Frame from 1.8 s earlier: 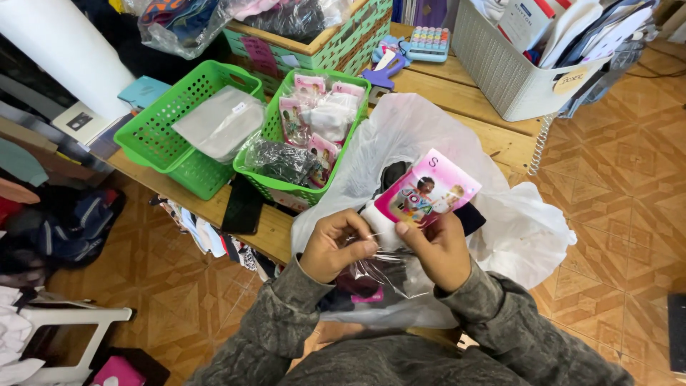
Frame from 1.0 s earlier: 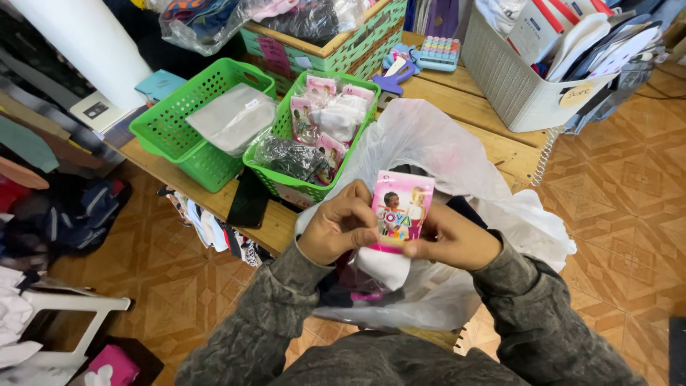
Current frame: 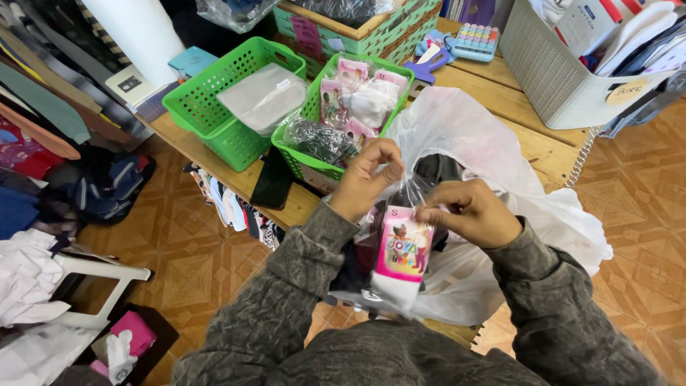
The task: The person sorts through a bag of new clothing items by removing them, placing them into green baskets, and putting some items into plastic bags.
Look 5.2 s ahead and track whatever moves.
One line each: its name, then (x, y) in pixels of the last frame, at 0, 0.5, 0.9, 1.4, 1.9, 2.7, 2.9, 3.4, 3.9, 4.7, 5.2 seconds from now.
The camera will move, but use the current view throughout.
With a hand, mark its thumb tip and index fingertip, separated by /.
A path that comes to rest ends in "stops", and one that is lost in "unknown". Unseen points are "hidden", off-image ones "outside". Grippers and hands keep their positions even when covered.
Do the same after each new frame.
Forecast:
white socks with pink size S label: (403, 257) (433, 219) (404, 224) (409, 240) (425, 237) (423, 123) (402, 100) (349, 150) stops
clear plastic sleeve: (401, 247) (436, 208) (408, 215) (415, 225) (431, 221) (423, 121) (402, 98) (349, 150) stops
white socks with pink size M label: hidden hidden hidden hidden hidden hidden hidden hidden hidden (474, 183) (416, 229)
black socks in clear wrapper: (318, 142) (318, 142) (318, 142) (318, 142) (318, 142) (318, 142) (343, 140) (332, 123) (292, 126) (311, 139) (311, 139)
left hand: (407, 170)/(399, 165) (422, 253)/(428, 215) (405, 235)/(417, 221) (406, 230)/(420, 221) (423, 241)/(426, 220) (360, 159)/(348, 121) (351, 162)/(345, 114) (334, 147)/(343, 109) (348, 171)/(349, 144) (289, 200)/(263, 181) (396, 242)/(392, 205)
right hand: (424, 217)/(420, 215) (484, 144)/(473, 160) (410, 195)/(420, 190) (420, 177)/(441, 178) (461, 196)/(467, 181) (411, 144)/(412, 130) (397, 112)/(413, 84) (355, 158)/(358, 145) (422, 191)/(422, 187) (478, 186)/(489, 181) (446, 250)/(443, 237)

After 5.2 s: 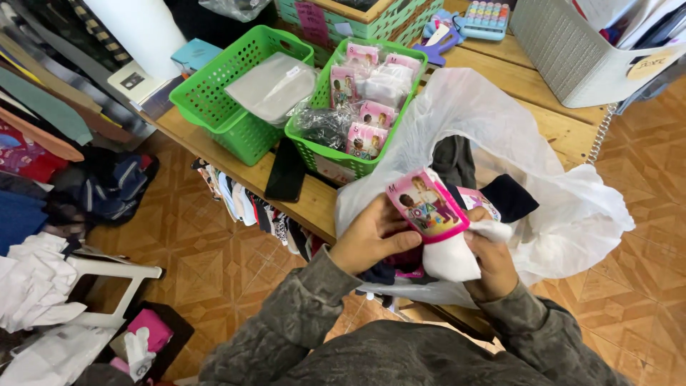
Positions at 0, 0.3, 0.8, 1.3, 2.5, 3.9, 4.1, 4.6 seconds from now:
white socks with pink size M label: (434, 218) (403, 202) (387, 204) stops
stack of clear plastic bags: (271, 87) (271, 87) (271, 87) (261, 83) (267, 81) (252, 112) (253, 100) (257, 91)
left hand: (416, 231)/(410, 193) (401, 204)/(394, 196) (324, 148)/(313, 138) (293, 96)/(290, 97) (307, 103)/(298, 103) (244, 116)/(243, 109) (244, 115)/(246, 109) (261, 104)/(262, 101)
right hand: (465, 238)/(463, 225) (433, 239)/(425, 241) (549, 337)/(503, 345) (512, 294)/(485, 311) (468, 223)/(457, 250) (453, 238)/(438, 257) (437, 234)/(421, 256) (410, 229)/(399, 252)

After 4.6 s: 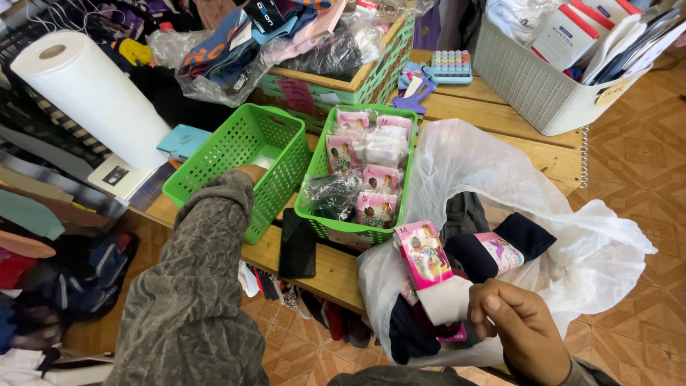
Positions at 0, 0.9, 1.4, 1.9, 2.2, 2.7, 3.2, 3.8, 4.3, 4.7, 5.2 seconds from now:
white socks with pink size M label: (430, 269) (430, 269) (430, 269) (430, 269) (430, 269) (430, 269) (430, 269) (430, 269) (430, 269) (438, 265) (504, 199)
clear plastic sleeve: hidden hidden hidden (441, 196) (480, 202) (512, 240) (384, 303) (389, 299) (385, 359) (431, 368) (441, 340)
stack of clear plastic bags: (260, 164) (299, 142) (352, 182) (367, 185) (336, 185) (345, 212) stops
left hand: (266, 176)/(265, 171) (277, 102)/(287, 101) (397, 165)/(390, 153) (375, 237)/(369, 173) (330, 236)/(328, 175) (411, 248)/(410, 235) (296, 264)/(299, 258) (397, 305)/(379, 277) (385, 324)/(376, 311) (414, 381)/(407, 366) (439, 362)/(436, 346)
right hand: (490, 297)/(481, 322) (401, 202)/(387, 187) (438, 204)/(414, 191) (466, 203)/(455, 193) (519, 198)/(522, 189) (657, 223)/(635, 245) (496, 311)/(486, 319) (400, 308)/(405, 284) (422, 353)/(424, 347) (464, 291)/(459, 275) (486, 228)/(477, 215)

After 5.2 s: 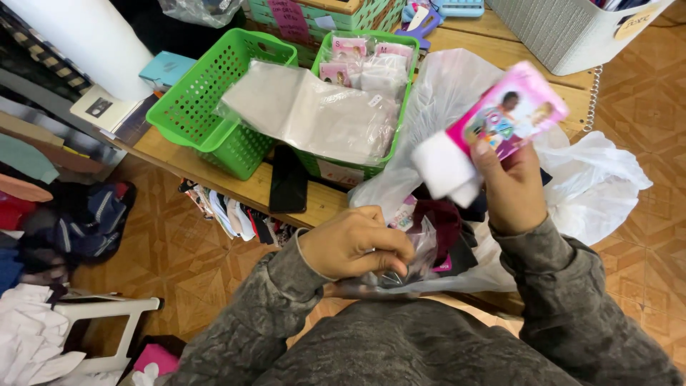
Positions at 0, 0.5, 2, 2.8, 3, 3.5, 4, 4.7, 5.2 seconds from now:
white socks with pink size M label: (493, 131) (449, 149) (408, 132) (354, 197) (365, 178) (381, 193) (399, 174) (393, 187) (449, 156)
clear plastic sleeve: (407, 257) (404, 242) (407, 179) (353, 205) (361, 193) (388, 191) (415, 149) (397, 186) (453, 155)
stack of clear plastic bags: (311, 113) (311, 113) (311, 113) (311, 113) (311, 113) (311, 113) (311, 113) (311, 113) (282, 108)
left hand: (403, 276)/(402, 263) (403, 211)/(387, 198) (376, 140)/(368, 138) (356, 96)/(361, 98) (333, 148)/(363, 135) (391, 187)/(403, 170) (406, 197)/(413, 174) (401, 221)/(399, 173) (331, 174)/(341, 139)
right hand: (466, 155)/(460, 144) (436, 170)/(421, 165) (421, 138)/(427, 65) (379, 155)/(385, 151) (397, 118)/(415, 124) (392, 113)/(403, 118) (446, 88)/(452, 100) (400, 211)/(404, 144) (461, 166)/(457, 149)

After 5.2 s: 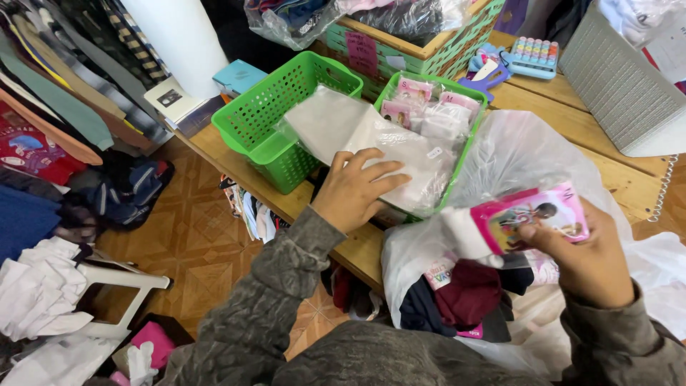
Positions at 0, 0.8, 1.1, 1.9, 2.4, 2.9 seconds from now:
white socks with pink size M label: (517, 223) (531, 142) (515, 116) (503, 95) (369, 154) (379, 147)
clear plastic sleeve: (517, 220) (531, 140) (515, 114) (503, 93) (369, 154) (379, 147)
stack of clear plastic bags: (370, 145) (260, 147) (256, 141) (272, 138) stops
black socks in clear wrapper: hidden (369, 157) (369, 157) (266, 67) (278, 100) (313, 106)
left hand: (381, 207)/(402, 176) (216, 170)/(236, 159) (204, 159)/(230, 144) (259, 77)/(220, 50) (286, 96)/(282, 88) (383, 184)/(382, 180)
right hand: (524, 234)/(521, 214) (530, 153)/(541, 136) (514, 124)/(531, 96) (505, 100)/(523, 77) (370, 152)/(372, 134) (397, 177)/(412, 137)

